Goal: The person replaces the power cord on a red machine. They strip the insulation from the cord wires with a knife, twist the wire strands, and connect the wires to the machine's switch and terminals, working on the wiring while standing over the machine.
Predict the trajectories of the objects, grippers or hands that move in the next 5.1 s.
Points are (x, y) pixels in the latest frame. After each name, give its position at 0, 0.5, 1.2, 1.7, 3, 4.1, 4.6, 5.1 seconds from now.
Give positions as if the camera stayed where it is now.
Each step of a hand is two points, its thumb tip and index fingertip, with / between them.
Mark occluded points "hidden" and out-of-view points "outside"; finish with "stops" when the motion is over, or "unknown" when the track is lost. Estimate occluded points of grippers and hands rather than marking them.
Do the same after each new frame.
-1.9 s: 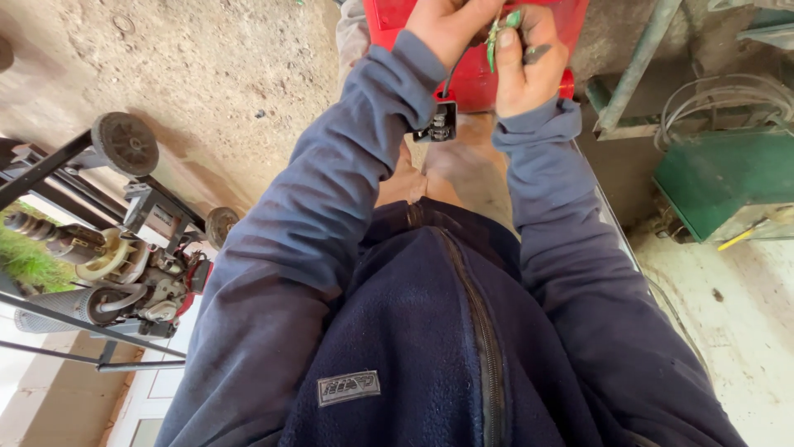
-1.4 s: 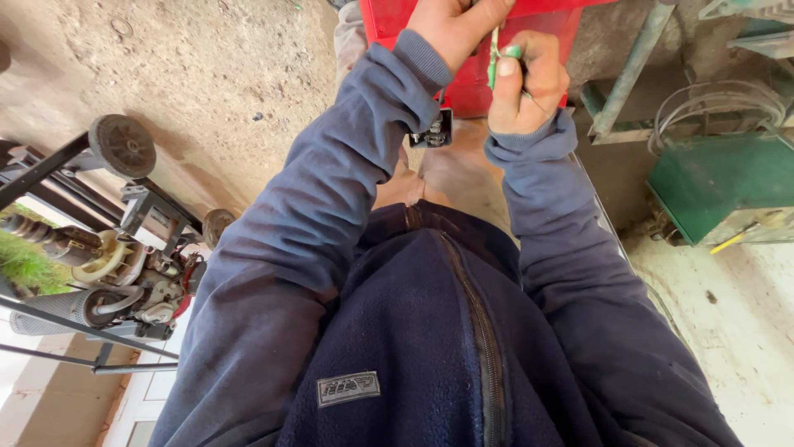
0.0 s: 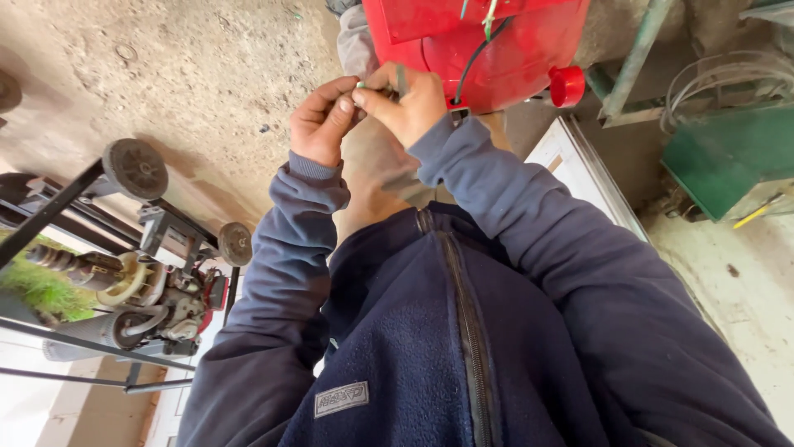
white cord wire with green taped end: (491, 12) (491, 12) (509, 42) (471, 35) hidden (505, 60) (530, 41) (558, 20)
black-handled knife: (399, 81) (390, 88) (490, 64) hidden hidden hidden hidden (530, 28)
left hand: (344, 100)/(347, 81) (280, 97)/(289, 99) (274, 62)/(278, 57) (434, 38)/(447, 30) (443, 123)/(445, 123) unknown
right hand: (358, 94)/(366, 91) (363, 89)/(380, 95) (479, 41)/(459, 64) (466, 126)/(466, 143) (444, 111)/(457, 109) (491, 28)/(474, 41) unknown

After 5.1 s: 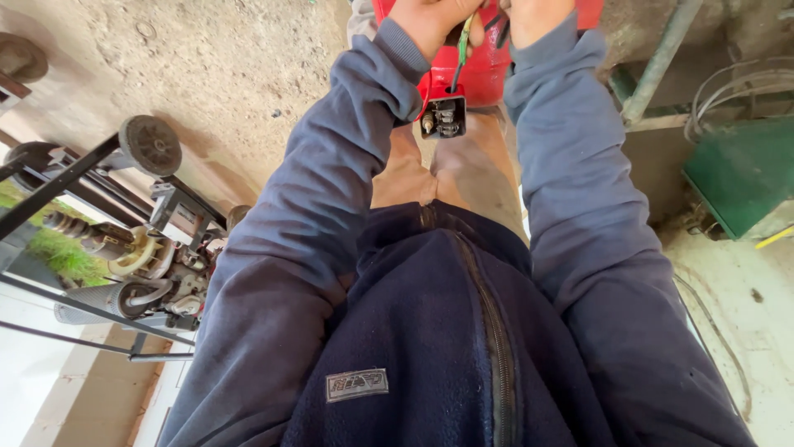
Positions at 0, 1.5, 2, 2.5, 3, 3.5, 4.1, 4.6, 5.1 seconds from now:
white cord wire with green taped end: (468, 25) (481, 29) (481, 30) outside outside outside outside outside outside
black-handled knife: (504, 31) hidden hidden hidden (499, 2) outside outside (700, 18) (716, 19)
left hand: outside/(485, 5) outside/(492, 36) outside/(506, 17) outside/(511, 32) outside outside/(466, 8) outside outside outside
right hand: outside (521, 68)/(512, 80) outside outside outside outside outside outside outside

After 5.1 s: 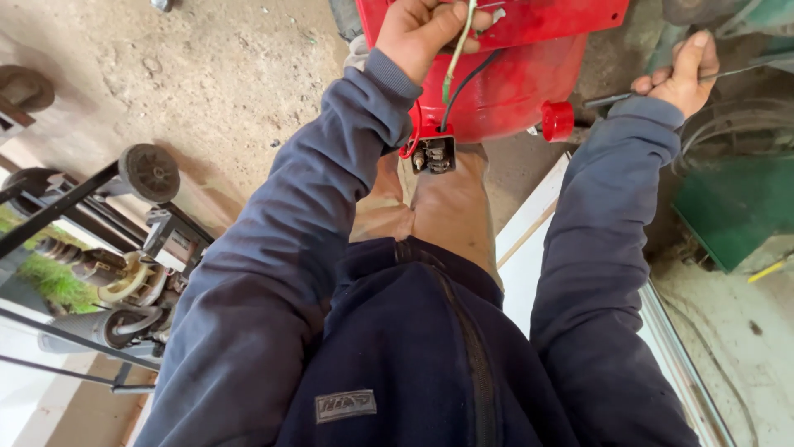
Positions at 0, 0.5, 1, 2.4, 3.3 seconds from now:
white cord wire with green taped end: (462, 40) (455, 34) (442, 26) (392, 11) (412, 2)
black-handled knife: (670, 84) (661, 70) (680, 47) (416, 70) (450, 44)
left hand: (459, 2)/outside (451, 2)/outside outside outside outside
right hand: (711, 37)/(706, 36) (697, 19)/(694, 5) outside/(706, 7) (378, 42)/(380, 15) (425, 4)/outside

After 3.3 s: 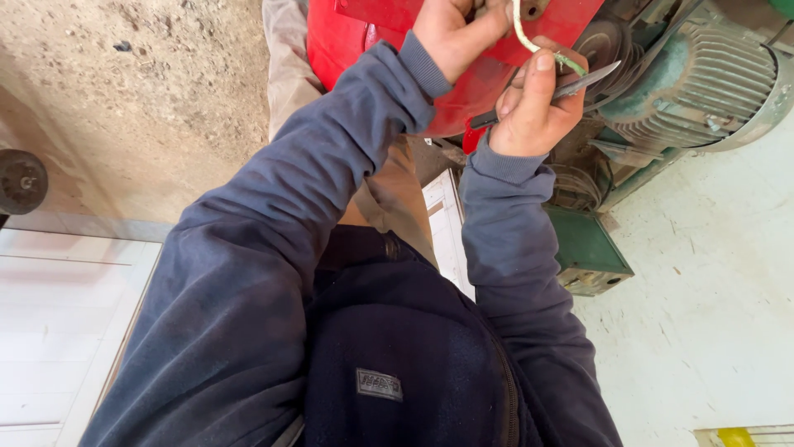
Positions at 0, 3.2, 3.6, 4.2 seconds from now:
white cord wire with green taped end: (522, 37) (521, 41) (522, 37) (504, 24)
black-handled knife: (546, 96) (522, 108) (518, 106) (504, 100)
left hand: (509, 4)/(512, 7) (518, 3)/outside outside (481, 0)/(488, 24)
right hand: (549, 54)/(542, 45) (539, 76)/(527, 58) (536, 75)/(522, 56) (485, 62)/(517, 40)

